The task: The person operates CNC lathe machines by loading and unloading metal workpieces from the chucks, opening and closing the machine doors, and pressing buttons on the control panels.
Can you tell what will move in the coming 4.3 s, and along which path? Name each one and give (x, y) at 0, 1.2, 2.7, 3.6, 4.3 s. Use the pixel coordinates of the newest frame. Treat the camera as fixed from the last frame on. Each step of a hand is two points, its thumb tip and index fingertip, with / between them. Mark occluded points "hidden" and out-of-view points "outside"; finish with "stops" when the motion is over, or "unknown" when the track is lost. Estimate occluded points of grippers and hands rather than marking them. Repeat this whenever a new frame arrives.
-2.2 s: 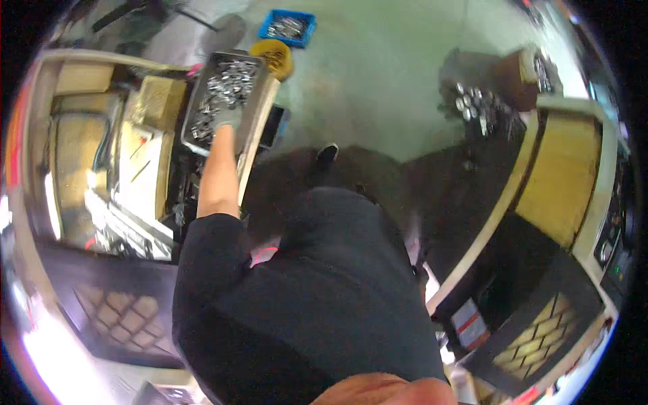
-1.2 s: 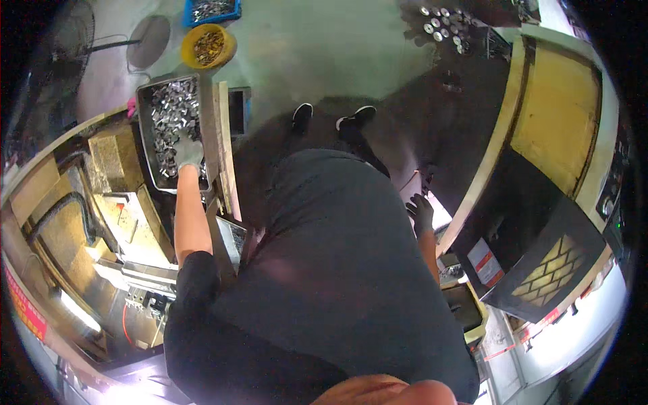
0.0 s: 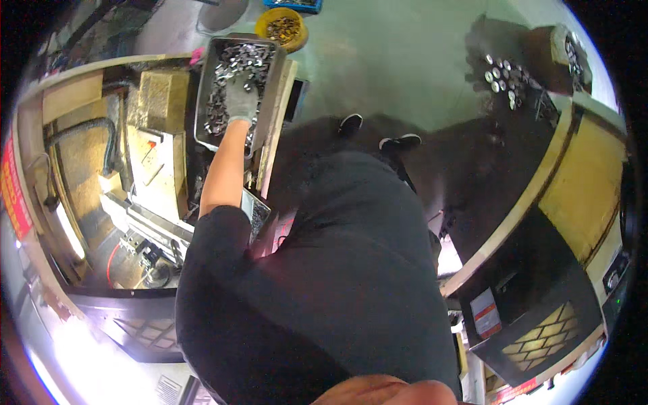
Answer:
handful of small metal workpieces: hidden hidden hidden (227, 81) (423, 110)
left hand: (252, 84)/(247, 73) (258, 93)/(255, 68) (256, 85)/(252, 66) (212, 75)/(223, 65) (421, 85)/(446, 104)
right hand: (427, 232)/(424, 230) (441, 204)/(439, 199) (430, 221)/(428, 216) (426, 223)/(425, 219) (381, 250)/(379, 247)

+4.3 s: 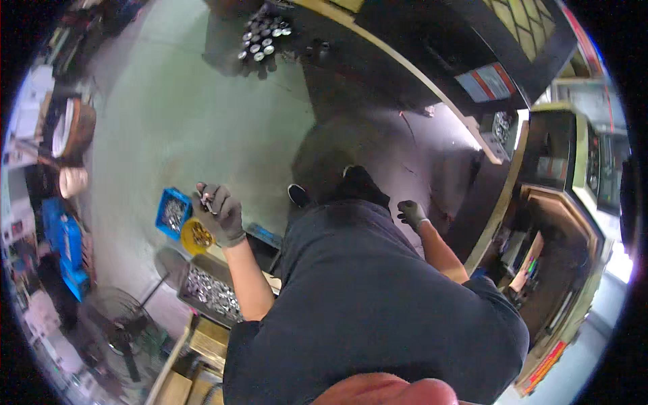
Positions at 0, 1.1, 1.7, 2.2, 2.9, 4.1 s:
handful of small metal workpieces: (207, 199) (361, 118) (395, 19) outside outside outside
black sliding lathe door with lattice window: (476, 40) (491, 38) outside outside outside outside
left hand: (191, 199)/(196, 186) (363, 104)/(364, 102) (401, 8)/(402, 14) outside outside outside
right hand: (398, 203)/(397, 204) (522, 85)/(536, 93) (485, 41)/(506, 48) (440, 1)/(467, 4) outside outside

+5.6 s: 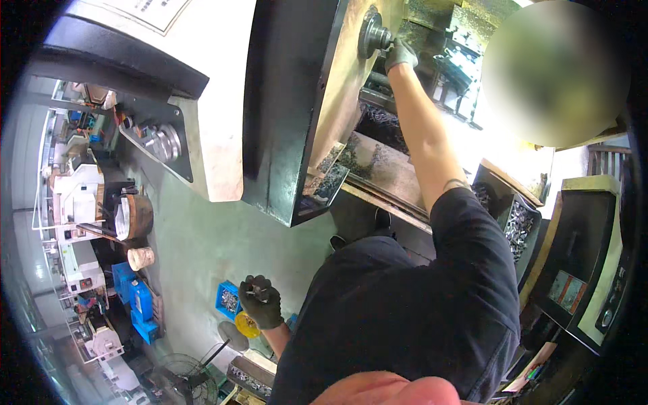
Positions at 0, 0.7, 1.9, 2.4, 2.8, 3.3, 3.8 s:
handful of small metal workpieces: (259, 293) (237, 264) hidden hidden hidden (248, 179) (277, 209)
black sliding lathe door with lattice window: (289, 111) (289, 111) (289, 111) (289, 111) (289, 111) (308, 116) (299, 132)
left hand: (240, 280)/(247, 278) (224, 255)/(219, 241) (153, 157)/(142, 128) (166, 155)/(153, 131) (173, 161)/(160, 136) (259, 183)/(251, 169) (282, 207)/(276, 200)
right hand: (395, 37)/(402, 36) (382, 35)/(388, 37) (390, 36)/(397, 41) (383, 138)/(382, 137) (385, 181)/(383, 177) (430, 249)/(430, 245) (468, 201)/(468, 198)

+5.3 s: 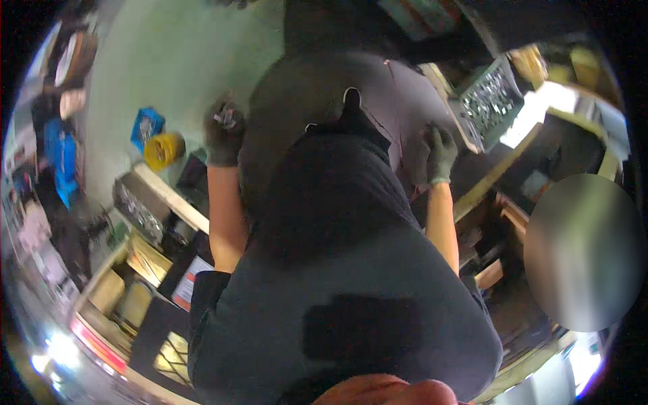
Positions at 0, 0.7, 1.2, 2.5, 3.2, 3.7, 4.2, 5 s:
handful of small metal workpieces: (226, 118) (204, 150) (150, 196) (329, 289) (317, 286) (295, 340) (266, 363) (284, 374)
black sliding lathe door with lattice window: (170, 324) (170, 324) (170, 324) (170, 324) (247, 379) (251, 391) (259, 387) (259, 387)
small machined metal part: hidden hidden hidden hidden hidden hidden (217, 380) (221, 345)
left hand: (220, 106)/(231, 92) (183, 143)/(194, 134) (134, 196)/(139, 190) (331, 301)/(322, 301) (317, 300)/(306, 296) (283, 344)/(279, 343) (261, 366)/(258, 368) (283, 373)/(282, 377)
right hand: (435, 129)/(432, 123) (179, 86)/(179, 86) (138, 168)/(143, 168) (162, 302)/(147, 300) (198, 317)/(178, 319) (233, 334)/(215, 342) (238, 334)/(239, 336) (226, 333)/(226, 333)

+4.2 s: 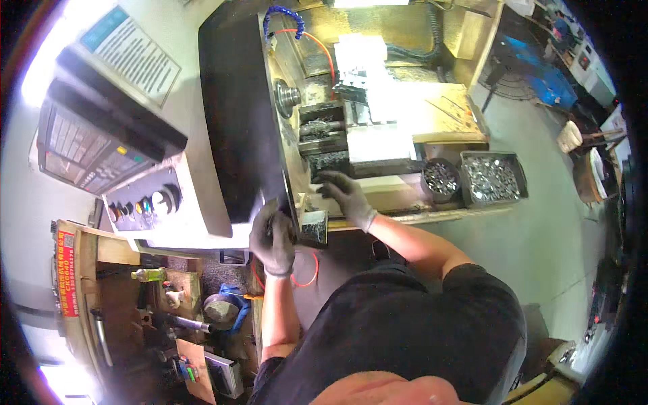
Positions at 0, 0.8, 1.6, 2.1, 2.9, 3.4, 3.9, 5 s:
handful of small metal workpieces: (277, 232) (242, 241) (268, 240) (272, 246) (279, 315) (268, 322) hidden hidden
small metal workpiece: hidden hidden (269, 238) (273, 228) (303, 102) (300, 99) (299, 98) (305, 97)
left hand: (276, 216)/(272, 201) (239, 229)/(231, 218) (273, 237)/(256, 214) (283, 237)/(255, 214) (264, 308)/(266, 302) (251, 314)/(248, 307) (163, 244)/(147, 235) (145, 229)/(139, 217)
right hand: (325, 184)/(319, 175) (305, 100)/(305, 99) (279, 246)/(276, 227) (280, 233)/(275, 218) (303, 97)/(308, 96) (293, 98)/(297, 101) (298, 96)/(307, 99) (305, 99)/(311, 96)

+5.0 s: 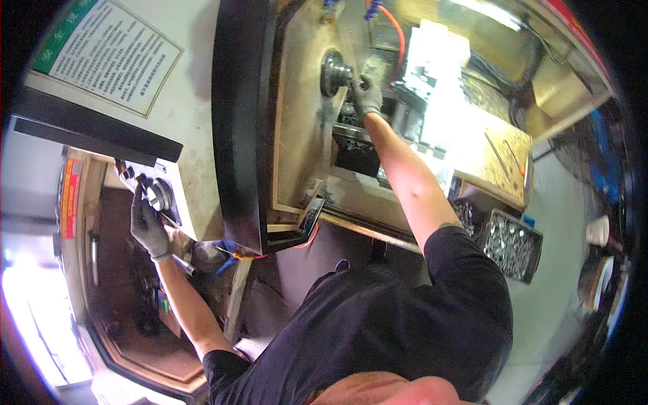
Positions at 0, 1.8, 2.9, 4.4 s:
handful of small metal workpieces: hidden (332, 231) hidden outside
black sliding lathe door with lattice window: (240, 132) (366, 122) (371, 128) hidden
left hand: (143, 202)/(138, 187) (335, 246)/(334, 226) (371, 257)/(372, 236) outside
right hand: (353, 79)/(361, 76) (392, 328)/(396, 326) (403, 372)/(404, 370) outside

